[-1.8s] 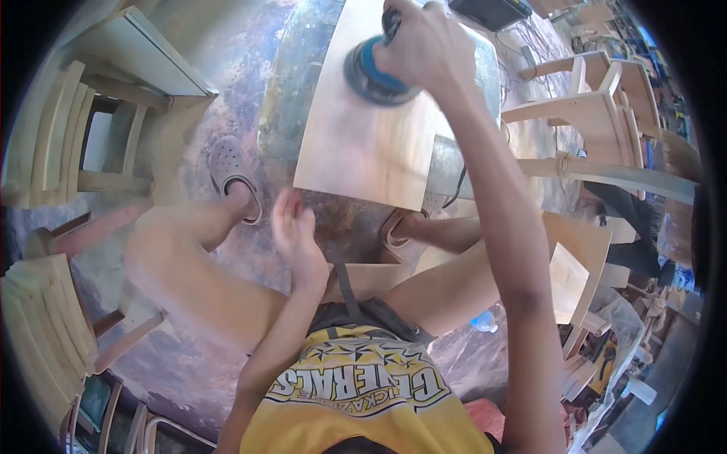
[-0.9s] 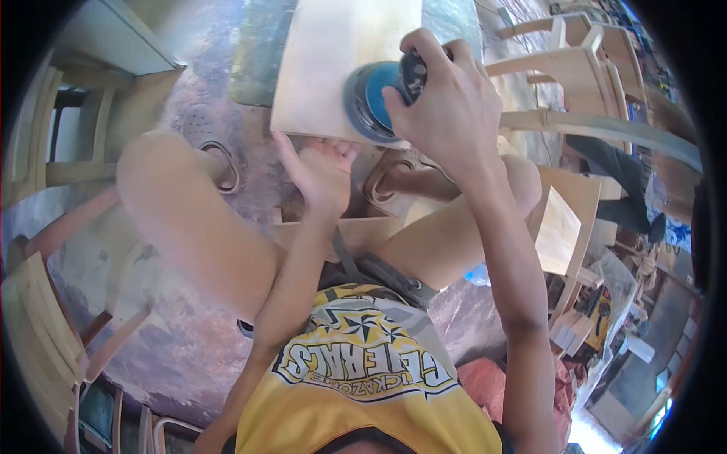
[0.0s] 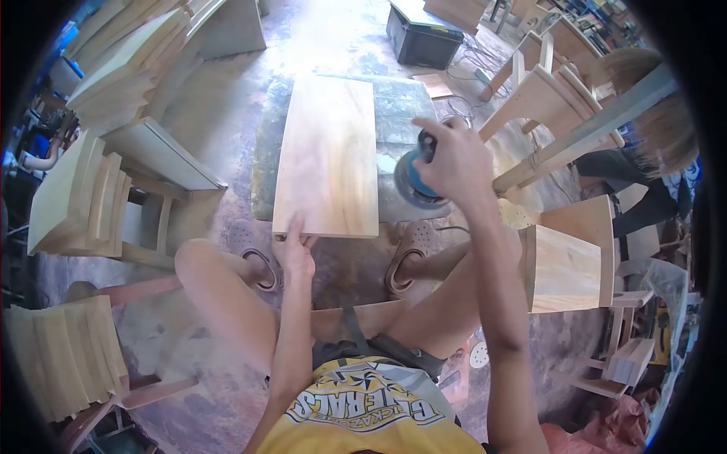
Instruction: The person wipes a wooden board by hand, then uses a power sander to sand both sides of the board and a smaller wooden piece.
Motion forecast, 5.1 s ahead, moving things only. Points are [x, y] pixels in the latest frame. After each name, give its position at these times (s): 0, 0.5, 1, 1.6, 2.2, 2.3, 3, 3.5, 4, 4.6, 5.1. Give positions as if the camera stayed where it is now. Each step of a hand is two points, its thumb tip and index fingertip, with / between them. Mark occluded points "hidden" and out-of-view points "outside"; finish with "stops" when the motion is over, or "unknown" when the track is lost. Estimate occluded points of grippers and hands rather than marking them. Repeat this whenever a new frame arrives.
blue and black orbital sander: [421, 174] [380, 65] [233, 120] [193, 144] [195, 158] [200, 149] [236, 120] [239, 121] [254, 96] [311, 66] [355, 53]
thick light wooden board: [328, 153] [332, 144] [308, 139] [302, 139] [291, 149] [295, 146] [307, 138] [317, 140] [311, 137] [325, 125] [344, 116]
left hand: [298, 211]/[293, 208] [285, 182]/[268, 165] [286, 163]/[276, 149] [287, 166]/[279, 159] [282, 165]/[268, 145] [282, 163]/[270, 147] [290, 165]/[282, 152] [289, 165]/[281, 148] [293, 167]/[282, 151] [290, 173]/[276, 146] [283, 175]/[273, 143]
right hand: [426, 156]/[418, 120] [395, 19]/outside [227, 105]/[216, 69] [186, 118]/[173, 94] [187, 124]/[176, 103] [190, 118]/[172, 95] [223, 81]/[218, 56] [233, 92]/[225, 65] [251, 74]/[238, 46] [315, 39]/[307, 22] [358, 26]/[351, 15]

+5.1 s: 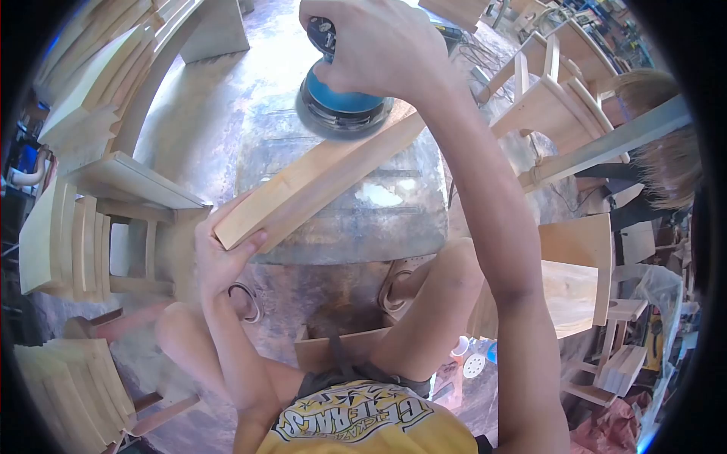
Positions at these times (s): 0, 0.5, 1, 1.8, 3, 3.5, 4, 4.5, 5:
blue and black orbital sander: [342, 91] [399, 78] [405, 69] [445, 65] [406, 101] [453, 73] [429, 116] [426, 114] [397, 132]
thick light wooden board: [329, 173] [341, 163] [338, 165] [345, 166] [330, 176] [344, 169] [327, 177] [313, 183] [301, 191]
right hand: [345, 53]/[336, 35] [405, 43]/[397, 24] [407, 34]/[401, 15] [451, 32]/[452, 17] [419, 53]/[405, 32] [453, 38]/[459, 22] [430, 88]/[442, 52] [421, 80]/[428, 44] [394, 103]/[400, 60]

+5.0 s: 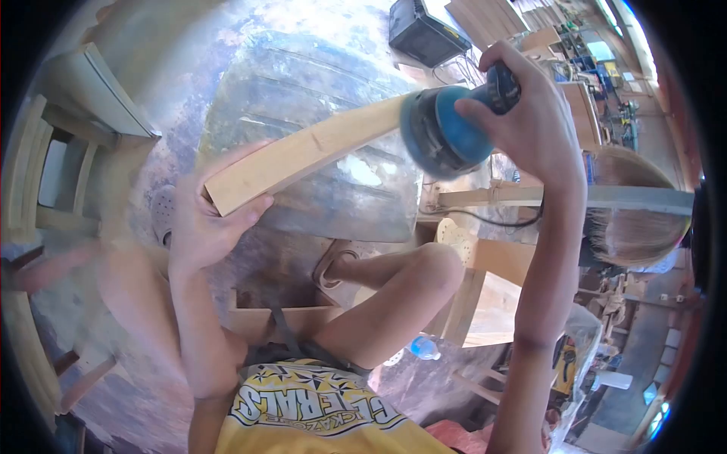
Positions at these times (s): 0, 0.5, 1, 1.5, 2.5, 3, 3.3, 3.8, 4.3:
blue and black orbital sander: [454, 127] [437, 131] [418, 133] [382, 163] [273, 231] [267, 238] [250, 224] [289, 227] [277, 225]
thick light wooden board: [323, 145] [317, 142] [308, 147] [300, 154] [252, 179] [261, 175] [254, 186] [268, 180] [261, 181]
left hand: [266, 198]/[265, 140] [266, 195]/[271, 138] [269, 201]/[272, 144] [266, 197]/[272, 141] [277, 199]/[274, 146] [277, 197]/[272, 146] [280, 196]/[279, 151] [283, 200]/[274, 147] [281, 199]/[278, 153]
right hand: [467, 101]/[490, 69] [453, 108]/[477, 74] [434, 105]/[458, 68] [402, 146]/[423, 84] [305, 214]/[280, 140] [296, 229]/[263, 154] [280, 206]/[246, 128] [313, 209]/[287, 135] [305, 212]/[277, 133]

